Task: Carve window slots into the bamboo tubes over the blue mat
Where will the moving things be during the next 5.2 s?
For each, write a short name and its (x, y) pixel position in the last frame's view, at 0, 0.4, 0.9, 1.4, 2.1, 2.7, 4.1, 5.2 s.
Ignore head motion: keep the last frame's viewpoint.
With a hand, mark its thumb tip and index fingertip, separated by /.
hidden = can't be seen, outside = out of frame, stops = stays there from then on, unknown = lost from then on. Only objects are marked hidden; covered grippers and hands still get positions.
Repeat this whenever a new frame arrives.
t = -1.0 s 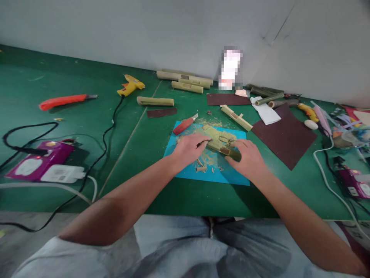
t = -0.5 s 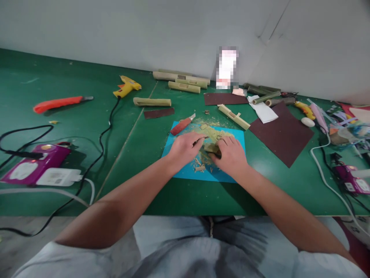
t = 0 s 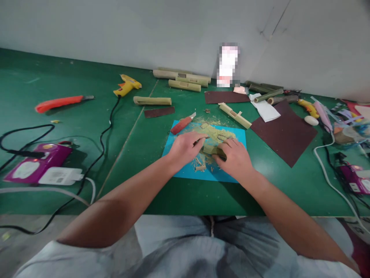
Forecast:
short green bamboo tube: (217, 151) (216, 144) (216, 142) (218, 142) (218, 142) (217, 143) (216, 145) (214, 145)
right hand: (215, 155)/(219, 151) (216, 148)/(217, 146) (215, 146)/(218, 146) stops

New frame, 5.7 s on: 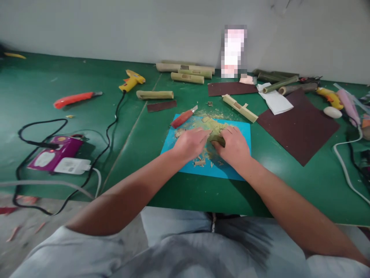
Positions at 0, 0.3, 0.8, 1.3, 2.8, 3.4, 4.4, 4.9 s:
thin dark carving blade: hidden hidden hidden hidden (201, 138) (197, 128) (201, 137) (202, 138)
left hand: (205, 134)/(209, 133) (205, 135)/(209, 132) (205, 134)/(209, 134) (206, 134)/(208, 134) (205, 134)/(209, 133) (201, 127)/(205, 126) (204, 136)/(208, 134) (205, 137)/(208, 136)

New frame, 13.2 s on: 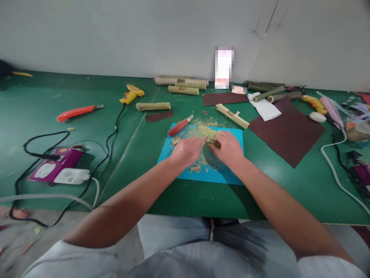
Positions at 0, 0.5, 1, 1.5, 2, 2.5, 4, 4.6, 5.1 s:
left hand: (202, 143)/(205, 139) (202, 142)/(206, 137) (203, 142)/(206, 138) (204, 142)/(207, 138) (204, 142)/(208, 139) (204, 142)/(208, 139) (208, 145)/(211, 143) (207, 145)/(207, 148) (208, 146)/(210, 144)
right hand: (210, 143)/(214, 146) (210, 142)/(216, 146) (211, 142)/(216, 146) (211, 143)/(216, 146) (213, 144)/(217, 145) (212, 144)/(217, 145) (215, 143)/(215, 138) (215, 144)/(212, 137) (214, 144)/(212, 140)

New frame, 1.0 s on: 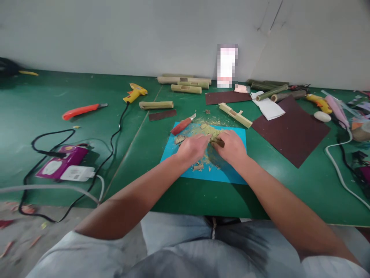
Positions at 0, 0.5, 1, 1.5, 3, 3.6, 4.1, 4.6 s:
left hand: (206, 141)/(208, 137) (206, 141)/(209, 137) (206, 142)/(210, 138) (206, 142)/(210, 138) (210, 145)/(213, 143) (209, 144)/(209, 147) (210, 145)/(212, 144) (209, 144)/(209, 147)
right hand: (213, 142)/(218, 145) (213, 142)/(218, 145) (215, 143)/(219, 145) (214, 143)/(219, 145) (217, 142)/(217, 137) (217, 144)/(214, 136) (216, 143)/(214, 139) (217, 143)/(214, 140)

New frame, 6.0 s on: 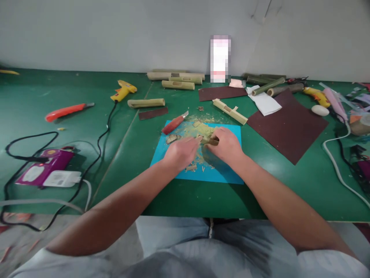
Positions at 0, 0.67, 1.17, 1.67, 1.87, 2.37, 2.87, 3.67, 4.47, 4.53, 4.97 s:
thin dark carving blade: hidden hidden (197, 137) (195, 139) (194, 142) (195, 137) (191, 140) (189, 138) (195, 137) stops

